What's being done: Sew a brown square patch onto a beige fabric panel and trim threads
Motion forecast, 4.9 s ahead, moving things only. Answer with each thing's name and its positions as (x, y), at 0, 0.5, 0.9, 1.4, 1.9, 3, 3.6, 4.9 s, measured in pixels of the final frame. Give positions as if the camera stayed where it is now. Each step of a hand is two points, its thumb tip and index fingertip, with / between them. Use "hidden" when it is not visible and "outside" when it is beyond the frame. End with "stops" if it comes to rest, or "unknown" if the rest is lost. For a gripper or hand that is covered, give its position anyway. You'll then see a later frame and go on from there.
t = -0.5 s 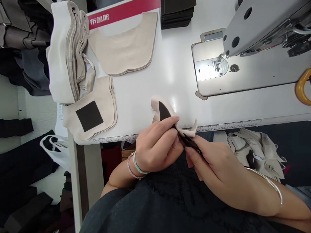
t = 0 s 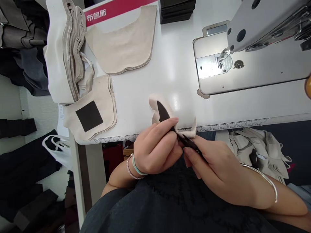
beige fabric panel with brown patch: (171, 123) (152, 50) hidden hidden hidden (169, 33) (176, 51) (177, 55)
black thread snips: (190, 144) (190, 95) hidden hidden hidden (189, 16) (203, 35) (205, 35)
left hand: (173, 137)/(178, 140) (165, 95)/(181, 92) unknown
right hand: (187, 147)/(189, 162) (203, 98)/(198, 129) unknown

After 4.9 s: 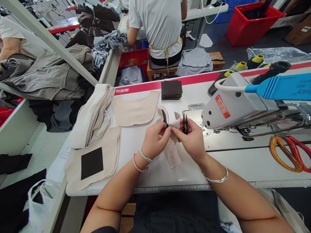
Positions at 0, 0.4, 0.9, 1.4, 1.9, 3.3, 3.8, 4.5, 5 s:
beige fabric panel with brown patch: (170, 131) (171, 131) (168, 129) (172, 133) (173, 130) (170, 126) (170, 120) (165, 126) (166, 127)
black thread snips: (185, 125) (190, 123) (187, 134) (184, 124) (185, 124) (178, 134) (178, 138) (173, 135) (173, 134)
left hand: (169, 128)/(166, 135) (168, 127)/(167, 134) (167, 127)/(167, 135) (172, 131)/(176, 131) (171, 129)/(172, 131) (167, 129)/(170, 132) (168, 133)/(169, 138) (168, 135)/(168, 139) (166, 134)/(168, 139)
right hand: (171, 126)/(177, 125) (175, 125)/(182, 123) (181, 135)/(176, 125) (175, 122)/(176, 122) (180, 121)/(176, 120) (173, 134)/(170, 137) (174, 139)/(168, 136) (178, 138)/(170, 135) (176, 137)/(171, 137)

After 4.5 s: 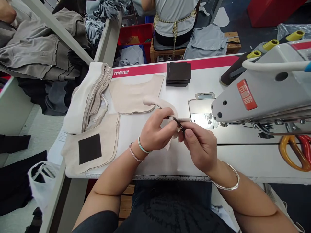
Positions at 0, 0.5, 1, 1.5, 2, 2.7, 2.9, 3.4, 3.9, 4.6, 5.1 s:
beige fabric panel with brown patch: (171, 115) (172, 116) (176, 120) (178, 125) (178, 123) (179, 121) (178, 121) (173, 117) (172, 114) (175, 113) (179, 117)
black thread snips: (180, 126) (180, 125) (194, 126) (193, 128) (194, 130) (191, 127) (191, 127) (186, 133) (183, 129) (186, 130) (193, 127)
left hand: (173, 125)/(173, 130) (171, 125)/(173, 130) (175, 125)/(176, 128) (172, 121)/(175, 124) (170, 119)/(172, 125) (174, 122)/(174, 128) (173, 122)/(174, 127) (170, 120)/(169, 125) (169, 120)/(170, 127) (173, 123)/(175, 130) (175, 125)/(177, 130)
right hand: (186, 130)/(176, 126) (183, 129)/(177, 129) (183, 128)/(184, 116) (181, 126)/(183, 131) (181, 126)/(185, 132) (182, 124)/(184, 131) (181, 123)/(184, 130) (182, 136)/(172, 128) (179, 131)/(176, 139) (180, 129)/(177, 138) (181, 125)/(184, 123)

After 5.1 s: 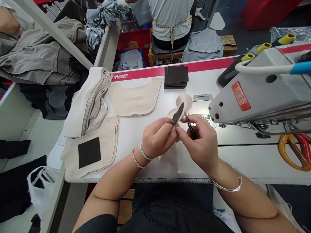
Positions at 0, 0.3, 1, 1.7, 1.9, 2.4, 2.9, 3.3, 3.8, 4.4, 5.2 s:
beige fabric panel with brown patch: (177, 119) (178, 122) (174, 119) (171, 117) (171, 115) (166, 114) (164, 113) (164, 113) (165, 114) (166, 115) (181, 127)
black thread snips: (191, 129) (188, 131) (188, 135) (181, 132) (182, 132) (183, 137) (182, 139) (182, 142) (182, 142) (176, 134) (189, 132)
left hand: (173, 127)/(175, 132) (174, 126)/(177, 129) (168, 122)/(170, 128) (168, 123)/(171, 128) (169, 124)/(171, 129) (168, 128)/(170, 133) (167, 132)/(171, 135) (165, 132)/(169, 137) (166, 133)/(169, 138) (170, 133)/(171, 137) (175, 128)/(176, 132)
right hand: (179, 127)/(182, 125) (179, 127)/(178, 130) (183, 135)/(175, 131) (176, 133)/(177, 142) (176, 134)/(176, 142) (178, 138)/(170, 139) (178, 140)/(170, 138) (178, 142)/(170, 137) (179, 142)/(170, 140) (178, 137)/(171, 139) (182, 131)/(182, 135)

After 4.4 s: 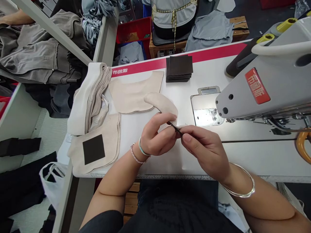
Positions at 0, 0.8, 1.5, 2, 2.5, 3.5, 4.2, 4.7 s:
beige fabric panel with brown patch: (168, 111) (185, 123) (183, 132) (178, 148) (172, 142) (173, 138) (175, 135) (174, 131)
black thread snips: (179, 132) (193, 129) (195, 131) (200, 130) (186, 139) (185, 140) stops
left hand: (172, 130)/(173, 135) (178, 125)/(180, 129) (179, 128)/(182, 131) (174, 131)/(173, 136) (169, 130)/(169, 133) stops
right hand: (182, 135)/(174, 138) (185, 128)/(186, 132) (188, 132)/(191, 137) (191, 133)/(186, 135) (181, 142)/(183, 154) (181, 142)/(183, 155) (180, 143)/(181, 156) (180, 143)/(177, 150)

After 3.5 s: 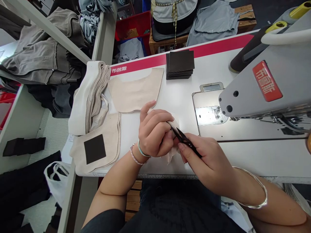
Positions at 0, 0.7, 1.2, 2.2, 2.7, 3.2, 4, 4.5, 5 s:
beige fabric panel with brown patch: (173, 139) (174, 136) (173, 132) (170, 136) (171, 137) (172, 139) (179, 138) (183, 132) (184, 129)
black thread snips: (186, 140) (186, 141) (184, 142) (179, 143) (184, 146) (184, 144) (195, 140) (200, 135) (198, 134)
left hand: (168, 130)/(168, 134) (168, 132)/(168, 137) (168, 132)/(168, 137) (167, 139)/(163, 144) (167, 139)/(165, 144) (167, 139)/(164, 144) (174, 138)/(174, 141) (169, 127)/(168, 132) (177, 124)/(180, 126)
right hand: (181, 144)/(183, 156) (179, 145)/(181, 158) (180, 144)/(177, 151) (182, 149)/(176, 156) (180, 149)/(175, 151) (179, 145)/(179, 154) (181, 139)/(184, 139) (190, 134)/(192, 139) (189, 133)/(190, 138)

